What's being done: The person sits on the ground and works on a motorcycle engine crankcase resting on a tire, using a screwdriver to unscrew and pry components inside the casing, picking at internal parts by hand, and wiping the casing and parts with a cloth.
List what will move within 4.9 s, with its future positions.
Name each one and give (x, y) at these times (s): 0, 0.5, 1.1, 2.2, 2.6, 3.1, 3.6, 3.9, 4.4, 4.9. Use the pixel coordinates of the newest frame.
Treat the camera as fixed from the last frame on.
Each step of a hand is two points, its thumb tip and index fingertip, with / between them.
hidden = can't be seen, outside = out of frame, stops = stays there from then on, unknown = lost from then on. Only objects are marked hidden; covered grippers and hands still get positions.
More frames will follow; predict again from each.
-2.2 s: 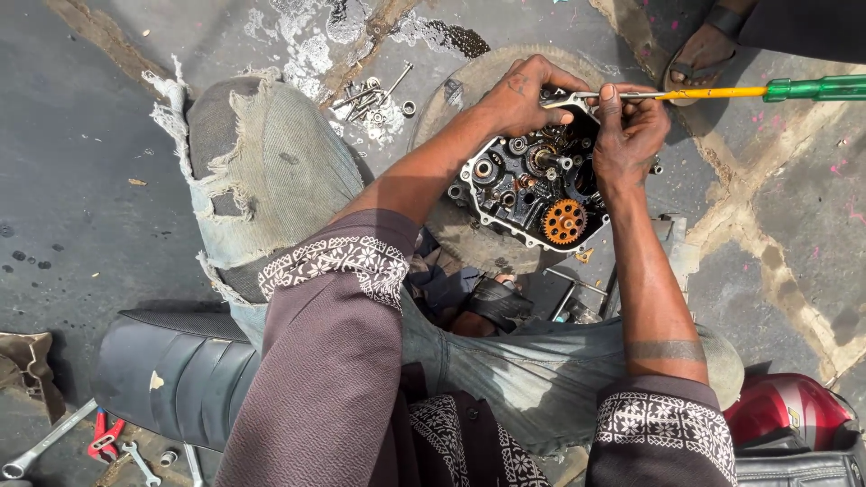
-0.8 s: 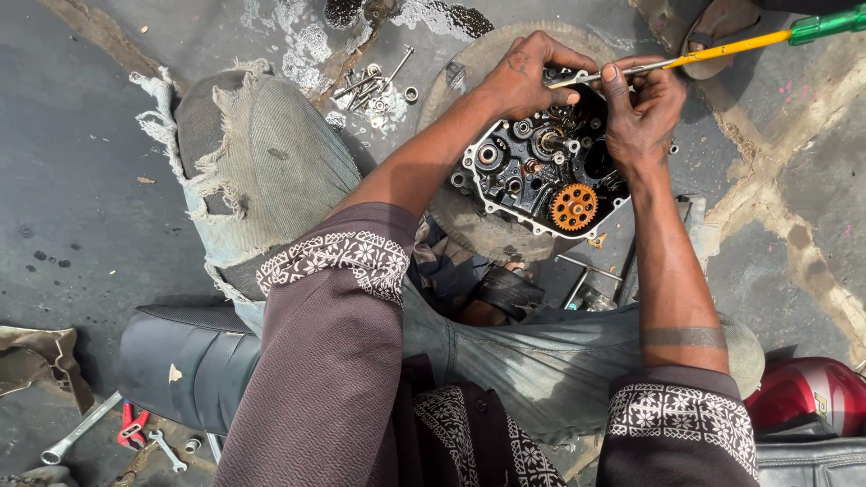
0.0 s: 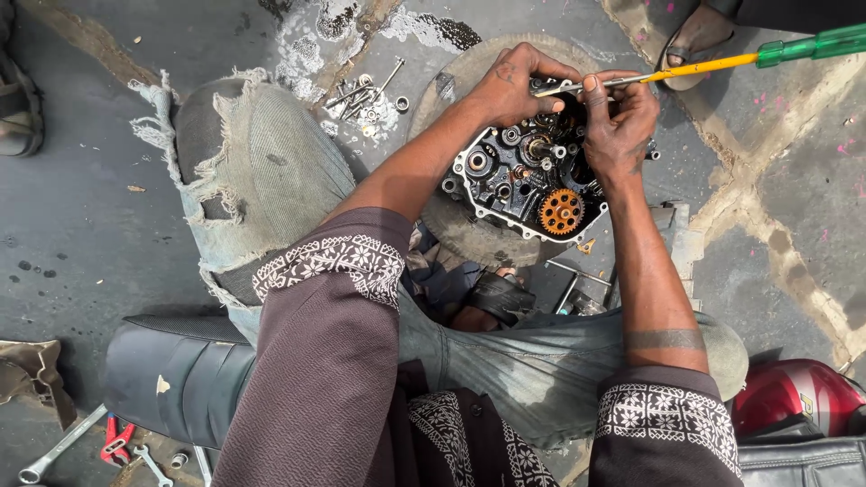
green-handled screwdriver with yellow shaft: (714, 65) (709, 68) (710, 84) (706, 88) (705, 96) (703, 93) (704, 91) (703, 97) (703, 94) (697, 85)
left hand: (559, 109)/(577, 78) (560, 108)/(575, 79) (569, 103)/(573, 71) (562, 101)/(557, 80) (564, 99)/(560, 77) stops
right hand: (589, 78)/(593, 80) (583, 83)/(585, 86) (583, 83)/(586, 85) (585, 81)/(585, 83) (591, 81)/(591, 84) (585, 81)/(588, 83) (583, 80)/(584, 84) (585, 81)/(584, 84) (584, 82)/(584, 84) (573, 84)/(572, 89)

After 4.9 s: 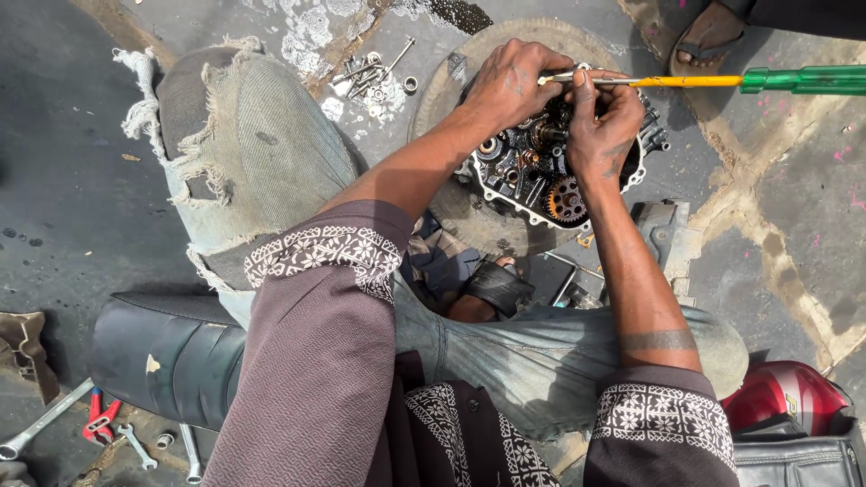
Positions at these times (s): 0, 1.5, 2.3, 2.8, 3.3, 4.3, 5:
left hand: (562, 85)/(568, 64) (561, 85)/(561, 63) (538, 123)/(560, 63) (536, 124)/(556, 64) stops

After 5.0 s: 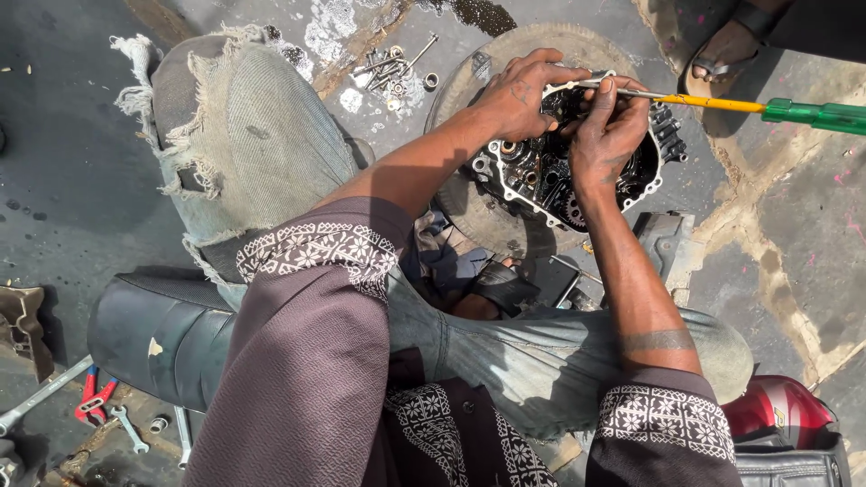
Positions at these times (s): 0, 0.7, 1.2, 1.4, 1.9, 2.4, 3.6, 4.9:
green-handled screwdriver with yellow shaft: (725, 104) (722, 103) (723, 107) (726, 97) (726, 110) (714, 98) (725, 94) (713, 87)

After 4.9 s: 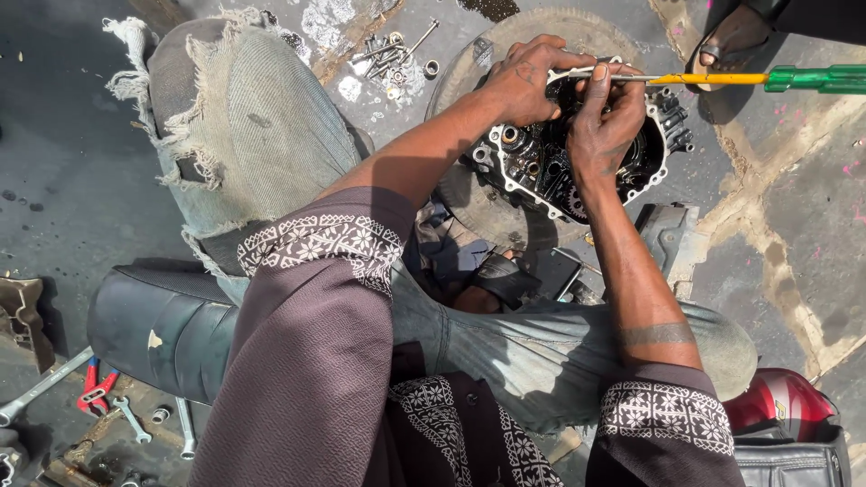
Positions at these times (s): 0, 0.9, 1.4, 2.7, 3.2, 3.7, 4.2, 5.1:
green-handled screwdriver with yellow shaft: (725, 78) (726, 82) (725, 74) (724, 87) (725, 85) (724, 87) (719, 85) (713, 95)

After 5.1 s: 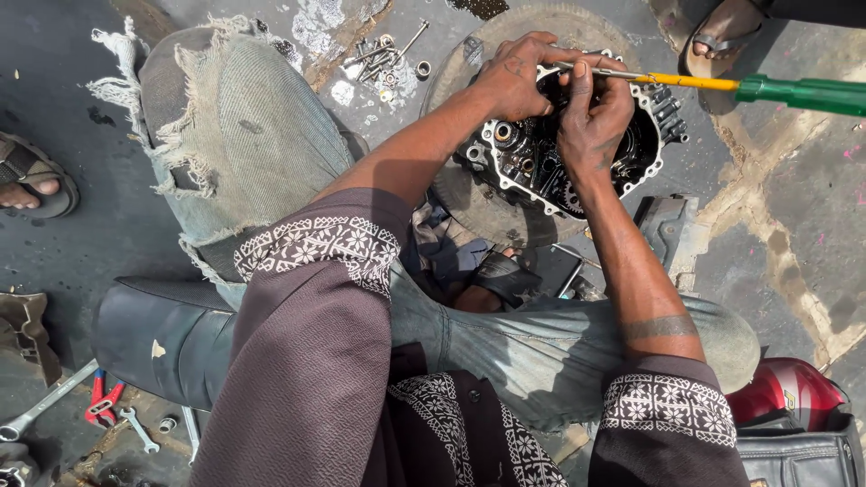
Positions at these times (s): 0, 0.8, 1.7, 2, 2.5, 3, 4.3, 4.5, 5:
green-handled screwdriver with yellow shaft: (704, 82) (716, 78) (730, 69) (707, 93) (712, 98) (701, 90) stops
left hand: (543, 110)/(579, 54) (545, 112)/(578, 55) (558, 112)/(577, 58) (557, 118)/(577, 60) (551, 113)/(576, 60) (541, 111)/(574, 64) (550, 106)/(572, 59) (549, 104)/(571, 59) (563, 99)/(570, 60)
right hand: (580, 66)/(578, 62) (589, 64)/(587, 65) (606, 57)/(604, 61) (588, 70)/(585, 70) (589, 72)/(586, 74) (578, 74)/(577, 75) (571, 66)/(571, 69) stops

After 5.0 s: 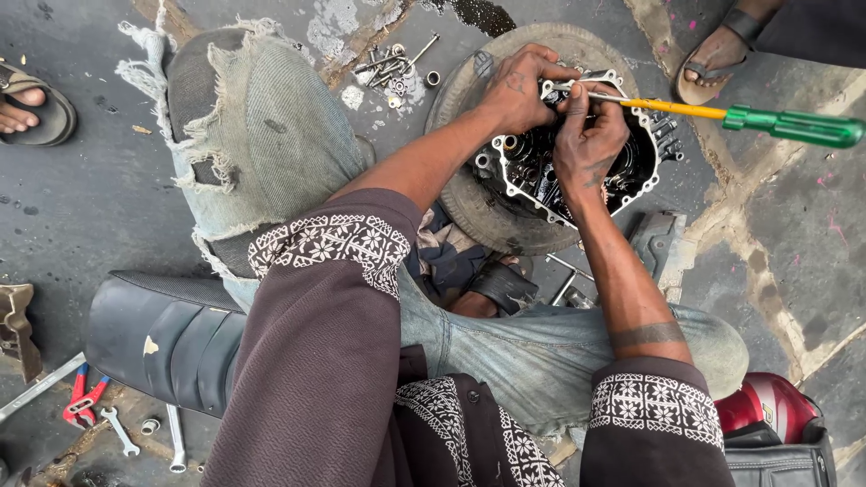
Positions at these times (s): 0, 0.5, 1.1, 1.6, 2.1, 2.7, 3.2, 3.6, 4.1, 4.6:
green-handled screwdriver with yellow shaft: (698, 111) (690, 122) (692, 116) (695, 115) (700, 107) (708, 113) (713, 115) (719, 100) (693, 80) (696, 78)
left hand: (567, 114)/(575, 76) (566, 109)/(575, 75) (566, 106)/(574, 73) (562, 111)/(575, 77) (557, 114)/(573, 76) (552, 122)/(576, 77) (550, 126)/(575, 80) (536, 155)/(575, 56) (528, 152)/(575, 65) (526, 151)/(575, 67)
right hand: (577, 85)/(575, 88) (573, 87)/(571, 86) (570, 85)/(566, 92) (570, 85)/(570, 89) (579, 82)/(579, 89) (590, 82)/(589, 86) (596, 84)/(596, 90) (595, 80)/(592, 85) (565, 93)/(568, 95) (565, 89)/(566, 92)

